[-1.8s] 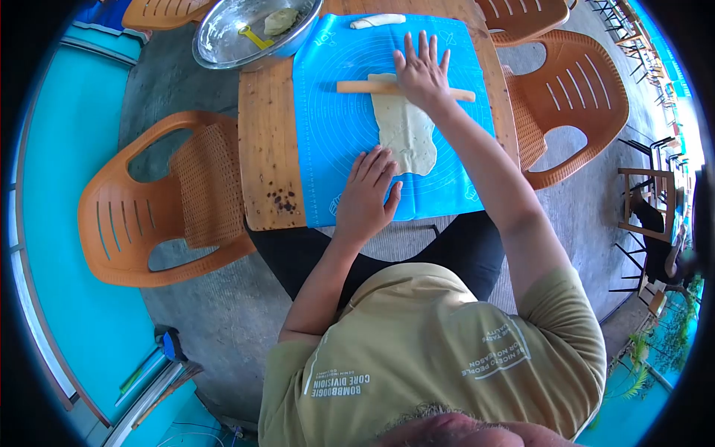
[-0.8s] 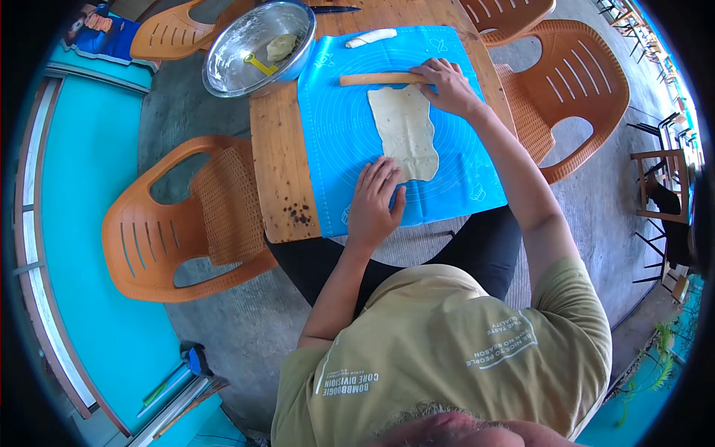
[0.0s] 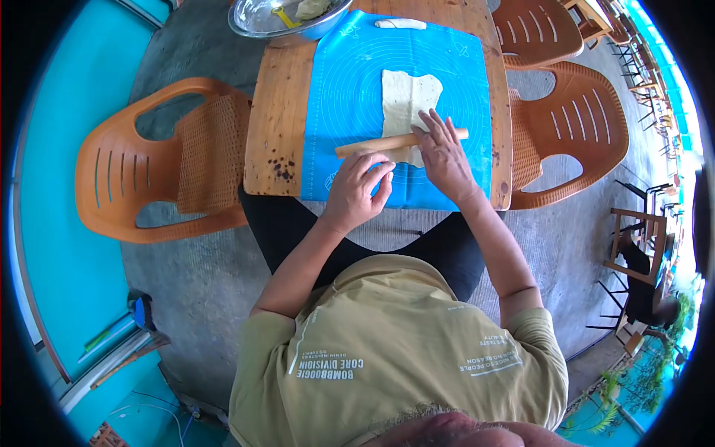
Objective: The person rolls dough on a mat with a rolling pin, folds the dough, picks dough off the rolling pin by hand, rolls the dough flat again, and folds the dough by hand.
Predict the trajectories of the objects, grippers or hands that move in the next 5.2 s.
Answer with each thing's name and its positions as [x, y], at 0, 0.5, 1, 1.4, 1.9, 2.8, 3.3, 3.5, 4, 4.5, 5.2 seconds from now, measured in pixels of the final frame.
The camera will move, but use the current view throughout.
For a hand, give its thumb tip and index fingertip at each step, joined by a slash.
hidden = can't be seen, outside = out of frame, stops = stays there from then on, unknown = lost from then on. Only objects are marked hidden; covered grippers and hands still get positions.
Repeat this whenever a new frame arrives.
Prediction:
wooden rolling pin: [402, 141] [394, 114] [393, 108] [393, 87] [394, 93] [395, 76] [396, 60] [397, 58] [402, 45] [417, 133] [423, 121]
left hand: [388, 174]/[391, 164] [399, 183]/[395, 155] [400, 166]/[395, 141] [405, 165]/[394, 136] [403, 164]/[394, 137] [403, 162]/[397, 137] stops
right hand: [421, 143]/[416, 122] [393, 89]/[401, 64] [391, 81]/[400, 58] [391, 43]/[404, 24] [395, 55]/[408, 37] [403, 18]/[411, 8] [381, 39]/[397, 19] [386, 27]/[401, 11] [398, 48]/[397, 37] [414, 135]/[422, 113] [415, 116]/[429, 90]

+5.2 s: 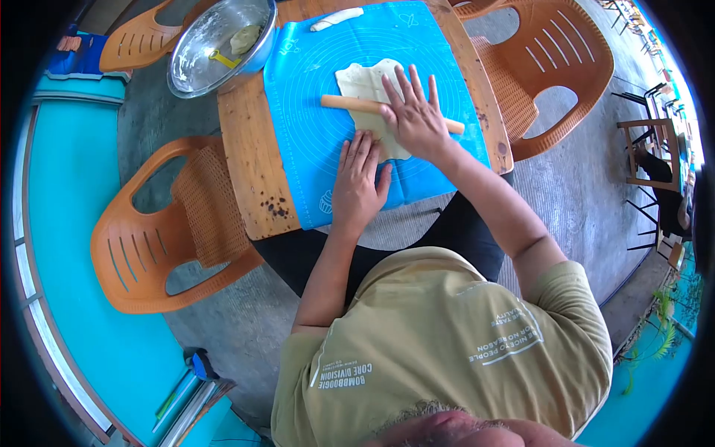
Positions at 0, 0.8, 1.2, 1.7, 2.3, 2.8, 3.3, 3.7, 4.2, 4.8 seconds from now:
wooden rolling pin: [393, 112] [399, 77] [398, 81] [402, 67] [407, 54] [375, 104] [370, 79] [370, 80] [369, 81] [367, 64]
right hand: [383, 110]/[387, 77] [397, 34]/[412, 11] [396, 41]/[411, 21] [395, 55]/[399, 36] [409, 60]/[401, 44] [378, 112]/[368, 91] [357, 58]/[365, 32] [355, 57]/[365, 30] [356, 64]/[363, 36] [351, 30]/[363, 9]

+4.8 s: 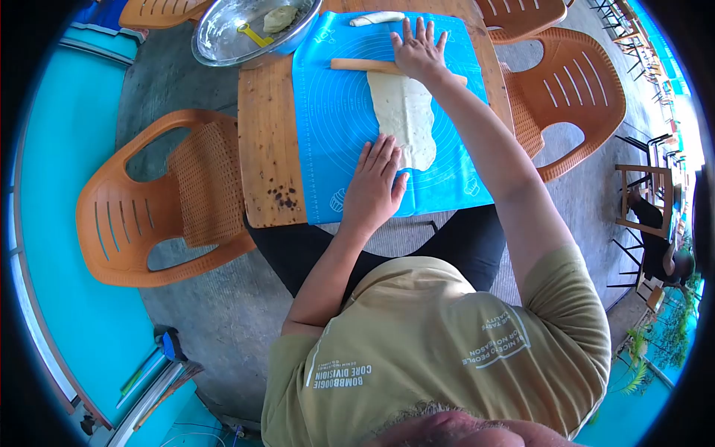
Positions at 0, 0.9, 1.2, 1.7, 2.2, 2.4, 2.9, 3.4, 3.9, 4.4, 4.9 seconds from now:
wooden rolling pin: [399, 69] [404, 56] [410, 68] [421, 125] [421, 148] [430, 160] [434, 176] [426, 195] [389, 159] [338, 67] [357, 86]
left hand: [405, 172]/[397, 145] [406, 172]/[398, 144] [406, 173]/[400, 155] [367, 112]/[349, 84] [365, 152]/[354, 121] [366, 170]/[358, 138] [379, 173]/[367, 139] [375, 191]/[373, 165] [348, 194]/[327, 168] [343, 211]/[332, 188] [365, 197]/[359, 178]
right hand: [392, 33]/[406, 15] [411, 57]/[411, 48] [419, 71]/[420, 60] [418, 121]/[417, 90] [428, 135]/[438, 105] [433, 156]/[440, 124] unknown

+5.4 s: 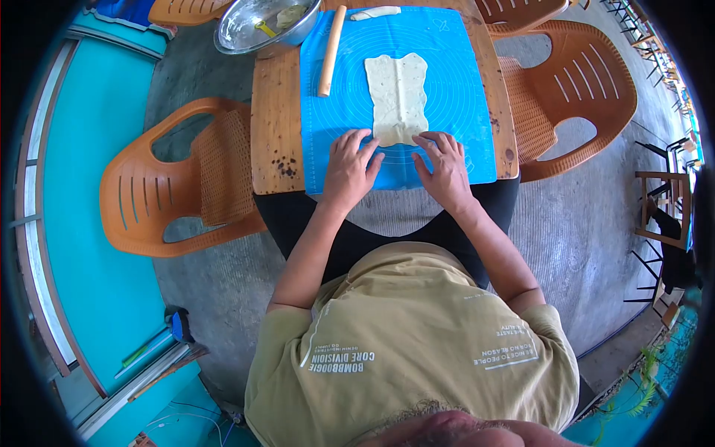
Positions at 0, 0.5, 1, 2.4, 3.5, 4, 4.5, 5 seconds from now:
left hand: [381, 152]/[376, 136] [381, 147]/[379, 133] [384, 144]/[381, 136] [393, 137]/[385, 129] [388, 135]/[387, 126] [386, 126]/[385, 118] [391, 164]/[390, 133] [403, 164]/[393, 129]
right hand: [418, 153]/[417, 134] [413, 148]/[411, 135] [412, 145]/[410, 135] [411, 142]/[409, 129] [417, 137]/[412, 125] [402, 128]/[404, 114] [417, 133]/[417, 113] [410, 131]/[417, 112]

